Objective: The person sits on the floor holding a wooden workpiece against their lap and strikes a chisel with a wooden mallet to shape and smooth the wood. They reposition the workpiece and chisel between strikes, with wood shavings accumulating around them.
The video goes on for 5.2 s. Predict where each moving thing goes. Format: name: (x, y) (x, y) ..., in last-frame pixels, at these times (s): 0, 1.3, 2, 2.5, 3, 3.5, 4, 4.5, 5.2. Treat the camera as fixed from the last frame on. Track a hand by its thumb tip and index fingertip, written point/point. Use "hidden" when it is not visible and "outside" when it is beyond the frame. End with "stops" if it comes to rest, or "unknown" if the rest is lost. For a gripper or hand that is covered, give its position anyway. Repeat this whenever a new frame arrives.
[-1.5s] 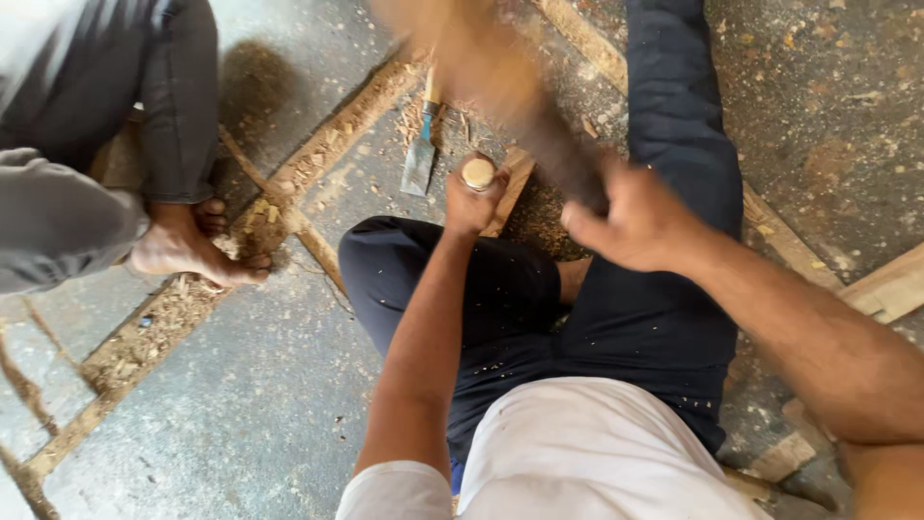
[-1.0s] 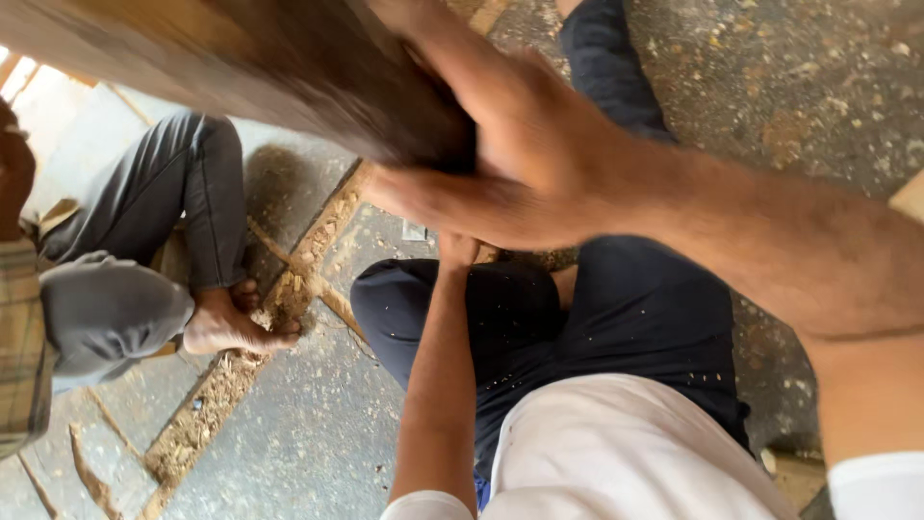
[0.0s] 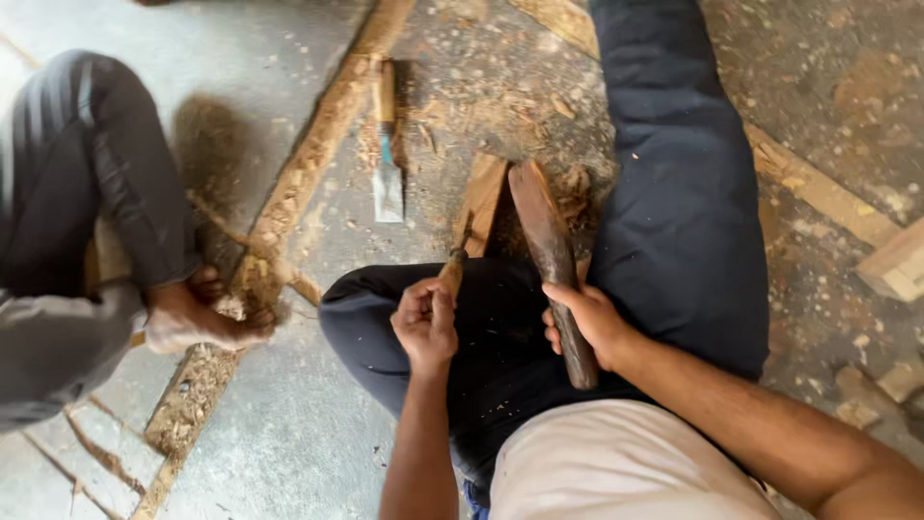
dark wooden club mallet: (553, 267) (554, 273) (580, 250) (514, 192) (704, 247) (619, 225) (595, 249) (581, 261) (565, 255)
narrow chisel with pale wooden handle: (452, 272) (403, 260) (493, 238) (494, 215) (495, 194) (515, 168) (477, 219) (449, 264) (457, 248)
left hand: (442, 287)/(441, 283) (441, 258)/(413, 238) (522, 239)/(502, 239) (517, 226)/(524, 198) (516, 212)/(508, 195) (519, 148)/(509, 126) (501, 202)/(499, 194) (451, 258)/(454, 250) (451, 277)/(443, 248)
right hand: (550, 289)/(549, 297) (548, 290)/(550, 303) (572, 282)/(573, 281) (572, 260)/(583, 191) (617, 277)/(608, 216) (611, 249)/(606, 255) (589, 273)/(580, 278) (580, 275)/(573, 285) (561, 271)/(556, 281)

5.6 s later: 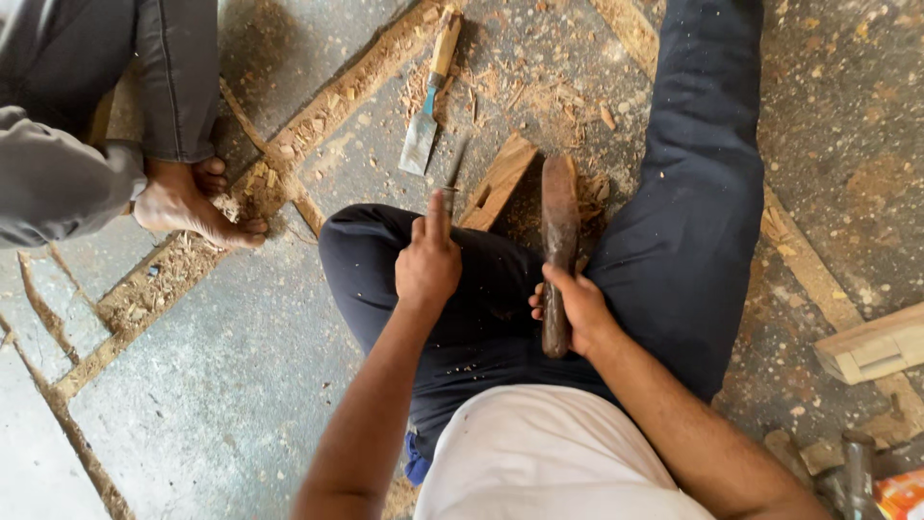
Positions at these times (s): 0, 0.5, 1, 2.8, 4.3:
narrow chisel with pale wooden handle: (446, 199) (572, 238) (684, 153) hidden (693, 149)
mortised wooden workpiece: (495, 185) (495, 185) (495, 185) (521, 176) (504, 190)
left hand: (451, 247)/(443, 200) (493, 204)/(494, 175) (524, 228)/(519, 209) (425, 363)/(389, 331) (398, 213)/(378, 195)
right hand: (546, 269)/(543, 273) (551, 178)/(566, 149) (605, 169)/(620, 149) unknown

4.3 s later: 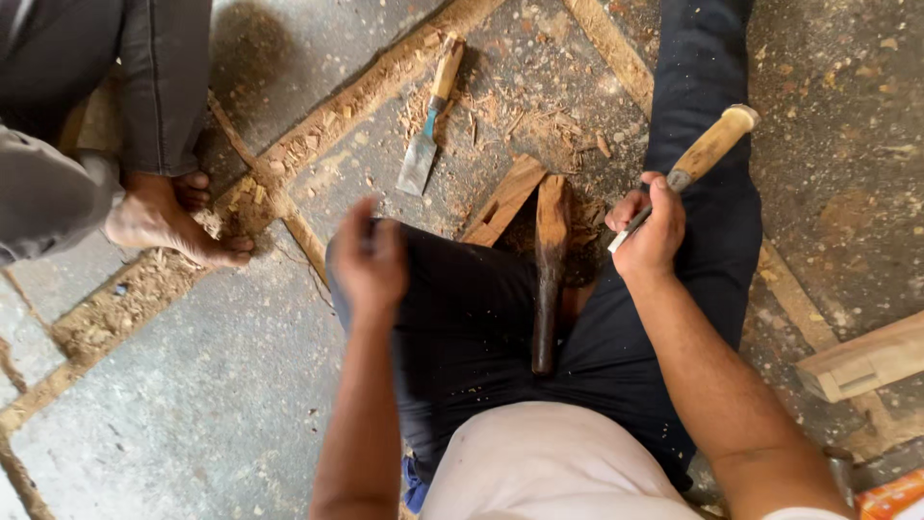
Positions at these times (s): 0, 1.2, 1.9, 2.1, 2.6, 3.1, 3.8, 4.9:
dark wooden club mallet: (549, 270) (549, 270) (588, 264) (625, 265) (885, 228) (917, 262) (764, 221) (839, 271)
narrow chisel with pale wooden handle: (681, 176) (483, 149) (553, 125) (573, 138) (566, 165) (564, 141) (571, 156) (553, 146)
left hand: (395, 232)/(375, 214) (523, 161)/(510, 145) (578, 133)/(566, 111) (592, 161)/(584, 127) (580, 186)/(581, 164) (579, 168)/(578, 145) (590, 172)/(583, 157) (566, 159)/(569, 140)
right hand: (658, 185)/(645, 181) (585, 222)/(598, 194) (604, 284)/(611, 274) (659, 286)/(653, 280) (684, 3)/outside outside (754, 283)/(766, 287) (746, 2)/(754, 12)

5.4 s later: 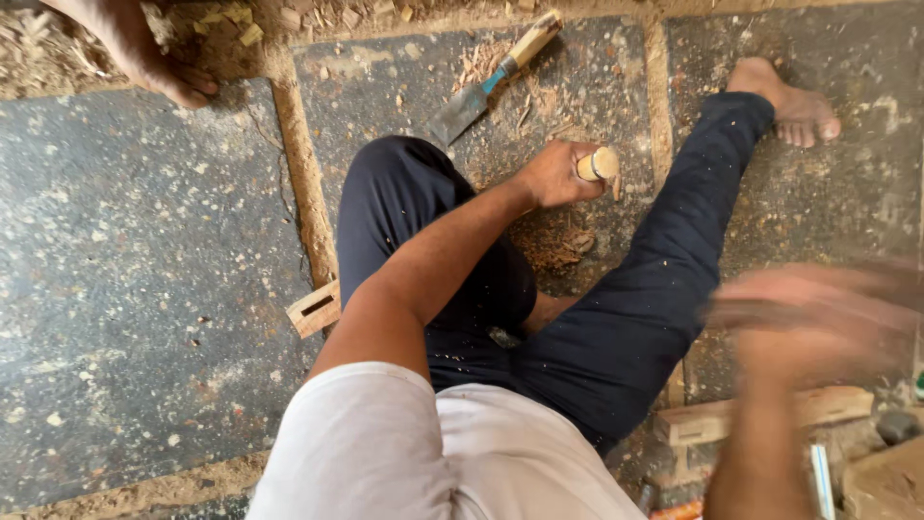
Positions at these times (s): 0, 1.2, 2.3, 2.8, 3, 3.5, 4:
dark wooden club mallet: (852, 306) (683, 309) (660, 354) (718, 355) (749, 430) (794, 445) (840, 462)
narrow chisel with pale wooden handle: (595, 166) (573, 185) (559, 153) (567, 158) (565, 143) (595, 165) (608, 159)
left hand: (599, 189)/(605, 174) (596, 196)/(581, 188) (582, 177)/(554, 143) (590, 187)/(581, 169) (588, 171)/(581, 157) (598, 187)/(611, 165) (609, 186)/(613, 162)
right hand: (709, 163)/(705, 180) (642, 356)/(641, 364) (611, 398)/(604, 405) (663, 381)/(665, 377) (759, 373)/(767, 368) (752, 150)/(767, 153) (768, 121)/(789, 125)

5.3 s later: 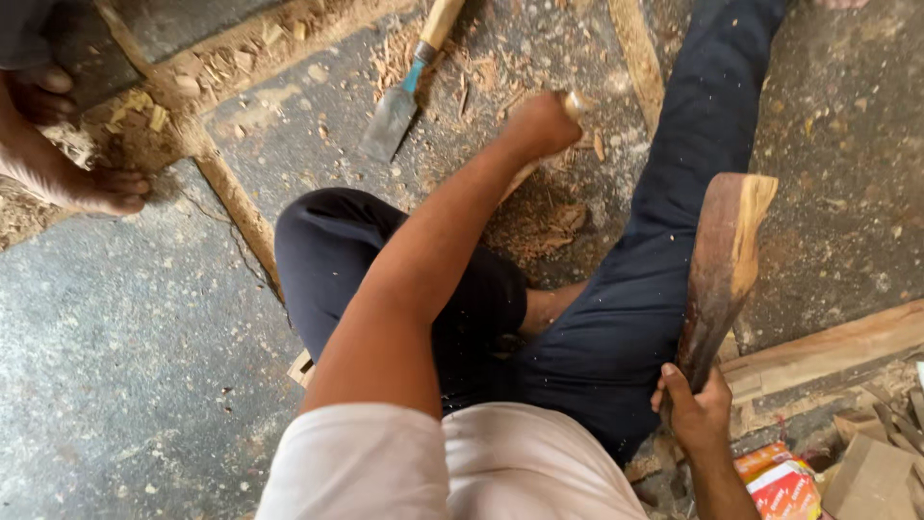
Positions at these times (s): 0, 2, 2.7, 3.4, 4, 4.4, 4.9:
dark wooden club mallet: (716, 289) outside (685, 178) (661, 241) (585, 252) (569, 249) (671, 230)
narrow chisel with pale wooden handle: (572, 105) (599, 113) (517, 199) (502, 198) (540, 107) (549, 148) (519, 106)
left hand: (571, 134)/(562, 111) (595, 154)/(605, 112) (534, 211)/(539, 193) (542, 198)/(542, 173) (551, 127)/(534, 114) (557, 166)/(550, 140) (558, 124)/(536, 121)
right hand: (669, 362)/(674, 370) outside (654, 270)/(663, 258) (605, 321)/(609, 299) (562, 318)/(554, 302) (554, 308)/(544, 295) (630, 307)/(629, 284)

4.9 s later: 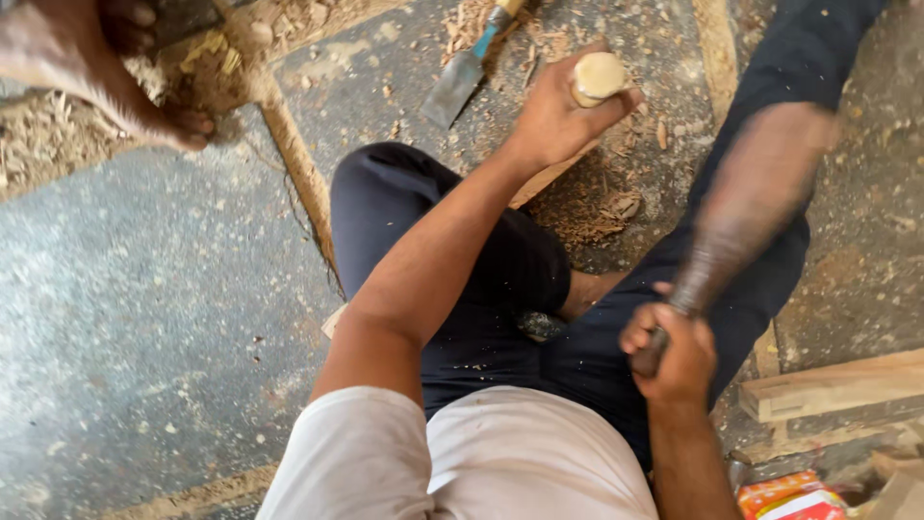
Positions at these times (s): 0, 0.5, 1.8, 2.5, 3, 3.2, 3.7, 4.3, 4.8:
dark wooden club mallet: (729, 231) hidden outside (774, 129) (674, 113) (685, 170) (900, 288) (826, 264) (850, 257)
narrow chisel with pale wooden handle: (593, 82) (620, 65) (658, 82) (584, 144) (631, 118) (563, 185) (644, 122) (615, 94) (547, 67)
left hand: (632, 103)/(609, 99) (644, 86)/(634, 70) (660, 114)/(662, 100) (601, 164)/(601, 146) (637, 141)/(637, 110) (587, 199)/(590, 181) (651, 144)/(648, 118) (627, 118)/(615, 96) (594, 48)/(578, 63)
right hand: (676, 306)/(675, 283) outside outside (704, 246)/(721, 235) (663, 213)/(678, 198) (652, 269)/(664, 250) (777, 345)/(800, 333) (736, 322)/(741, 309) (765, 309)/(770, 298)

